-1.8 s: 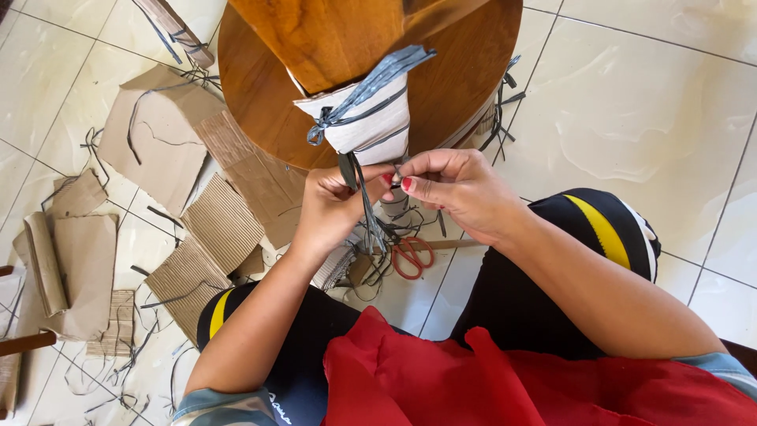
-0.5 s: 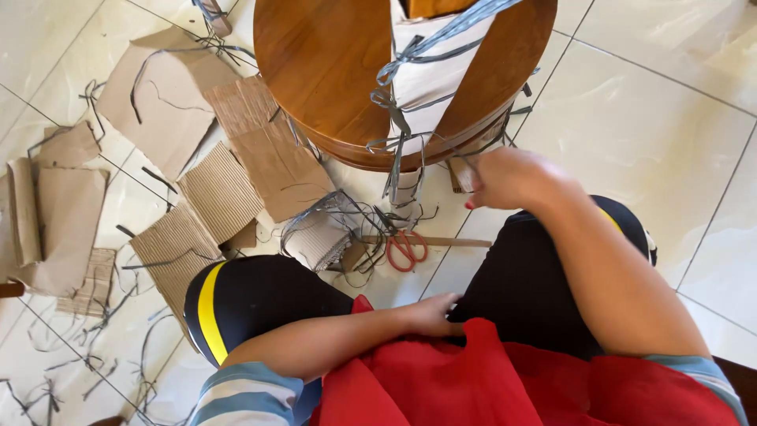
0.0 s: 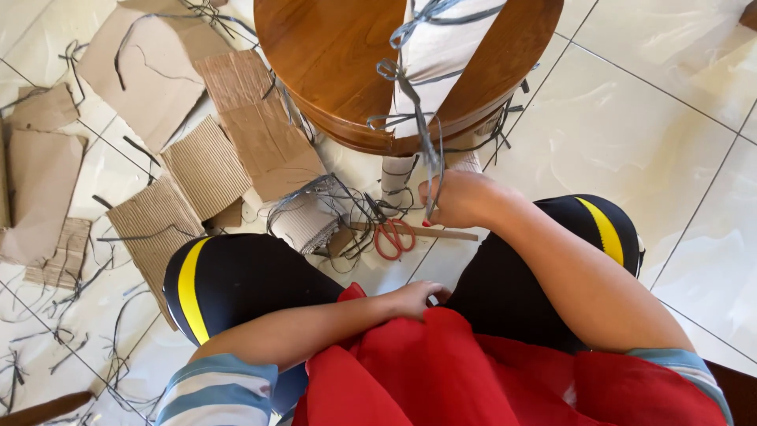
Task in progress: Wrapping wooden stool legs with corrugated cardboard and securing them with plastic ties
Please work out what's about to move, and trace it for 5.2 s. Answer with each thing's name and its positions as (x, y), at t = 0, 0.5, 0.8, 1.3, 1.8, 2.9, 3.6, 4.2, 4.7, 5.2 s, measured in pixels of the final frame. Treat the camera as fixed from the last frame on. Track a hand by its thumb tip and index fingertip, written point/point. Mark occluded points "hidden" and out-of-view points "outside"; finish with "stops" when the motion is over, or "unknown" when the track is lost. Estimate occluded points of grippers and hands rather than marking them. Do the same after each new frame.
round wooden stool with wrapped legs: (384, 47) (384, 47) (384, 47) (384, 47) (384, 47) (395, 18) (405, 30) (367, 31) (348, 37) (328, 38)
left hand: (443, 317)/(449, 299) (443, 310)/(442, 291) (448, 303)/(445, 290) (458, 305)/(453, 287) (471, 278)/(465, 269) (277, 66)/(321, 74) (306, 116)/(341, 115) (294, 120)/(326, 116) (298, 133)/(327, 127) (321, 136)/(337, 114)
right hand: (430, 222)/(431, 208) (422, 225)/(420, 213) (422, 225)/(421, 214) (426, 232)/(426, 220) (412, 170)/(414, 168) (479, 102)/(451, 129) (514, 96)/(497, 111) (497, 72)/(488, 95) (487, 53)/(478, 72) (493, 19)/(462, 54)

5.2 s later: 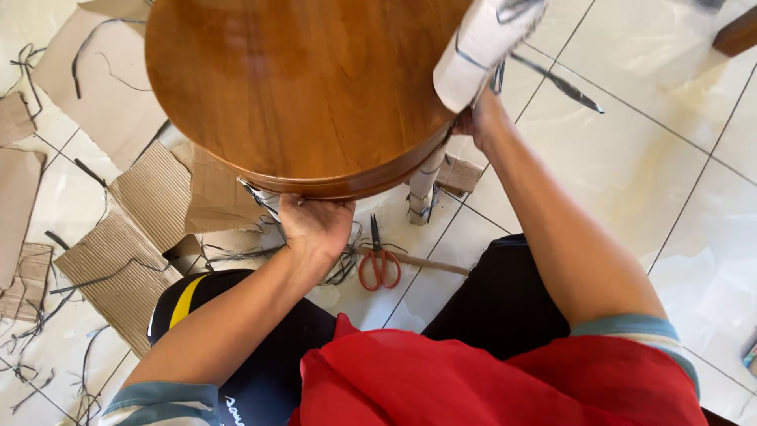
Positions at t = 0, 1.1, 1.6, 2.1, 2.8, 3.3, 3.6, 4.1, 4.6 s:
round wooden stool with wrapped legs: (307, 71) (290, 91) (305, 76) (299, 66) (353, 48) (364, 53) (367, 54) (343, 64) (341, 72)
narrow brown cardboard strip: (457, 174) (441, 177) (437, 178) (452, 220) (467, 246) stops
left hand: (302, 185)/(319, 159) (288, 165)/(321, 156) (306, 157)/(335, 147) (311, 141)/(342, 134) (197, 123)/(179, 108) (160, 94)/(242, 117) (186, 102)/(269, 129) (210, 139)/(274, 162) (201, 137)/(278, 155)
right hand: (480, 64)/(446, 91) (437, 184)/(456, 184) (442, 184)/(448, 191) (381, 234)/(377, 240) (398, 179)/(358, 154) (465, 179)/(408, 160) (490, 168)/(425, 157) (489, 123)/(430, 129) (480, 131)/(456, 119)

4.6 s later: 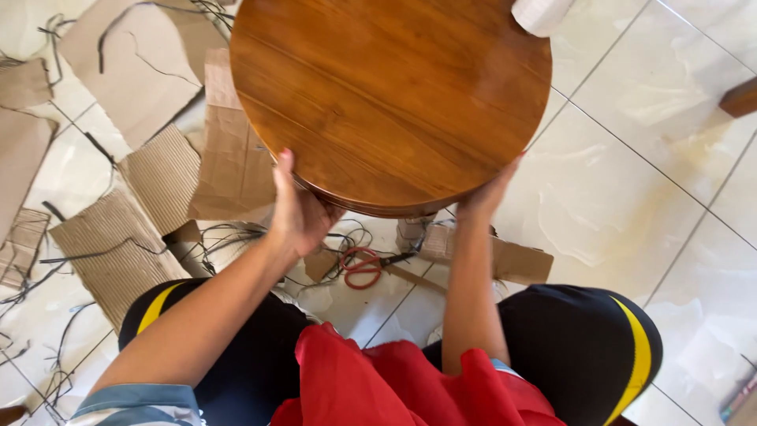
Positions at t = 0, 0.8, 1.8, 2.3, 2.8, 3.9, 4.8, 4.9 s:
round wooden stool with wrapped legs: (390, 89) (403, 92) (437, 98) (497, 110) stops
long creased cardboard piece: (233, 148) (233, 148) (233, 148) (233, 148) (233, 148) (409, 131) (619, 263) (591, 272)
left hand: (278, 142)/(331, 162) (271, 103)/(311, 126) (349, 161)/(361, 177) (381, 384)/(379, 384) (391, 375)/(394, 349) (390, 349)/(388, 334) (378, 362)/(378, 338) (377, 363)/(377, 339)
right hand: (524, 161)/(498, 146) (412, 192)/(474, 196) (497, 198)/(520, 184) (329, 281)/(328, 274) (292, 212)/(303, 218) (377, 233)/(401, 224) (538, 231)/(517, 229) (534, 236)/(516, 235)

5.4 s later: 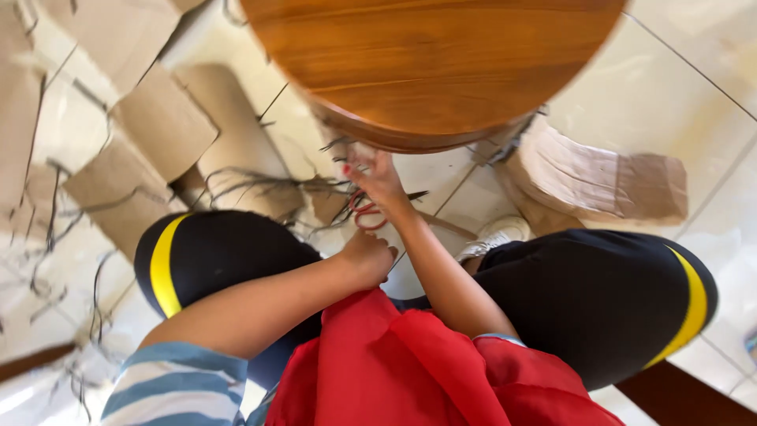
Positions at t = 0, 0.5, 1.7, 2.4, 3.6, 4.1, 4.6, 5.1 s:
round wooden stool with wrapped legs: (432, 53) (431, 60) (477, 46) (389, 18) stops
large smooth cardboard sheet: (118, 33) (118, 33) (118, 33) hidden (212, 63) (246, 50) (217, 140) (277, 214)
left hand: (381, 278)/(384, 260) (381, 281)/(386, 278) (385, 287)/(387, 288) (371, 273)/(373, 266) (278, 87)/(284, 37) (333, 110)/(330, 97) (328, 213)/(328, 213) (354, 228)/(364, 210)
right hand: (345, 168)/(370, 134) (426, 134)/(410, 111) (514, 121)/(517, 115) (352, 172)/(352, 166) (351, 182)/(413, 162) (340, 168)/(403, 145) (340, 192)/(340, 191) (394, 181)/(385, 192)

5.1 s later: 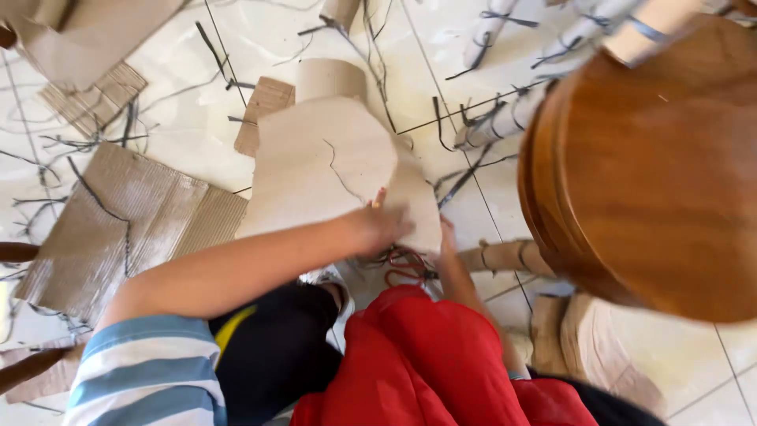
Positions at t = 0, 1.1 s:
large smooth cardboard sheet: (337, 178) (398, 224)
left hand: (390, 236)/(410, 225) (433, 223)/(449, 217)
right hand: (442, 209)/(426, 211) (515, 194)/(508, 189)

